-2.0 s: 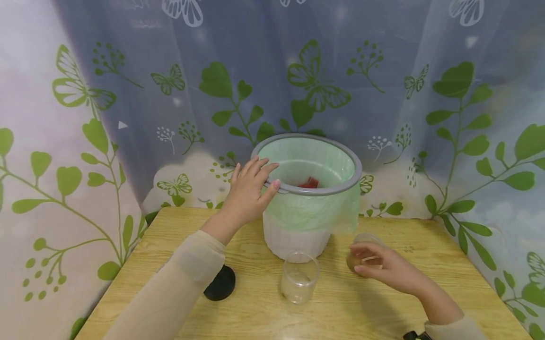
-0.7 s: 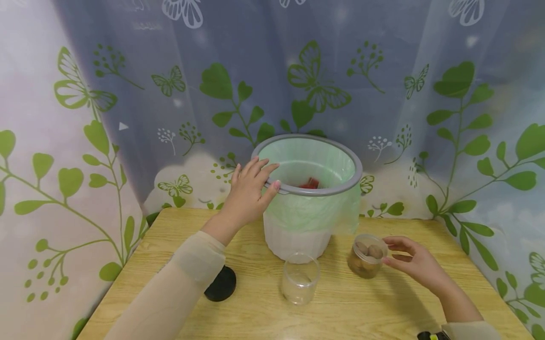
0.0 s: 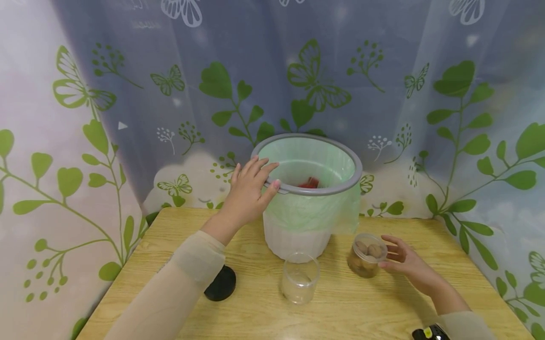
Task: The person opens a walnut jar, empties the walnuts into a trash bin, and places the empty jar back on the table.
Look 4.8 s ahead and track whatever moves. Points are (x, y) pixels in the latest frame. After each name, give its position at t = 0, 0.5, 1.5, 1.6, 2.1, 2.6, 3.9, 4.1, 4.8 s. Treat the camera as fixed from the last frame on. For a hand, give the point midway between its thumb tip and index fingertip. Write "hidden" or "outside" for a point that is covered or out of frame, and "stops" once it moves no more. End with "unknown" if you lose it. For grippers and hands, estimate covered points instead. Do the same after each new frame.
clear plastic jar of walnuts: (366, 256) (366, 256) (367, 256) (367, 256) (370, 256) (377, 253) (390, 247) (391, 247) (375, 244)
clear round jar lid: (370, 247) (371, 248) (370, 248) (370, 248) (374, 247) (381, 244) (395, 236) (396, 235) (379, 233)
right hand: (376, 245) (370, 247) (364, 247) (364, 247) (368, 245) (375, 242) (384, 235) (384, 235) (372, 232)

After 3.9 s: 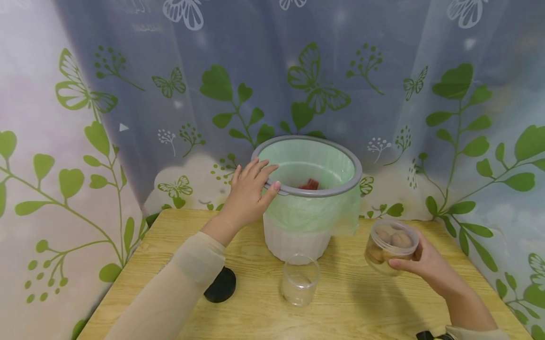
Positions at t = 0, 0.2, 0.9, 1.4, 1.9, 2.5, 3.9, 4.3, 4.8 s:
clear plastic jar of walnuts: (390, 248) (391, 248) (375, 245) (364, 246) (354, 245) (348, 246) (339, 246) (336, 245) (332, 244)
clear round jar lid: (395, 237) (396, 236) (378, 234) (367, 235) (357, 236) (350, 237) (339, 236) (336, 236) (332, 234)
right hand: (384, 236) (384, 236) (371, 234) (360, 236) (352, 236) (346, 237) (336, 237) (334, 237) (331, 235)

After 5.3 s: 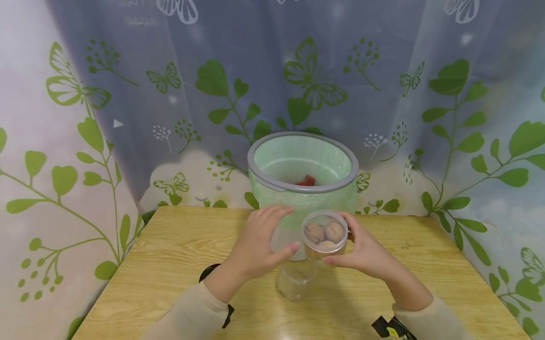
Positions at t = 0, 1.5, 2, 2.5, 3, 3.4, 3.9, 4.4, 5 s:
clear plastic jar of walnuts: (324, 240) (315, 242) (311, 238) stops
clear round jar lid: (324, 230) (310, 236) (302, 231) (300, 229) stops
left hand: (295, 222) (307, 233) (300, 227) (298, 225) (294, 223) (293, 225) (295, 226) stops

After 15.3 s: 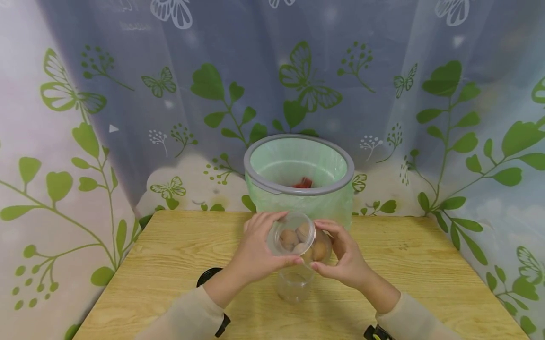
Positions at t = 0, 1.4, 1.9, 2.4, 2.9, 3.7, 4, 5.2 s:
clear round jar lid: (293, 234) (290, 237) (291, 236) (291, 234) (290, 233) (289, 237) (289, 237) (282, 235)

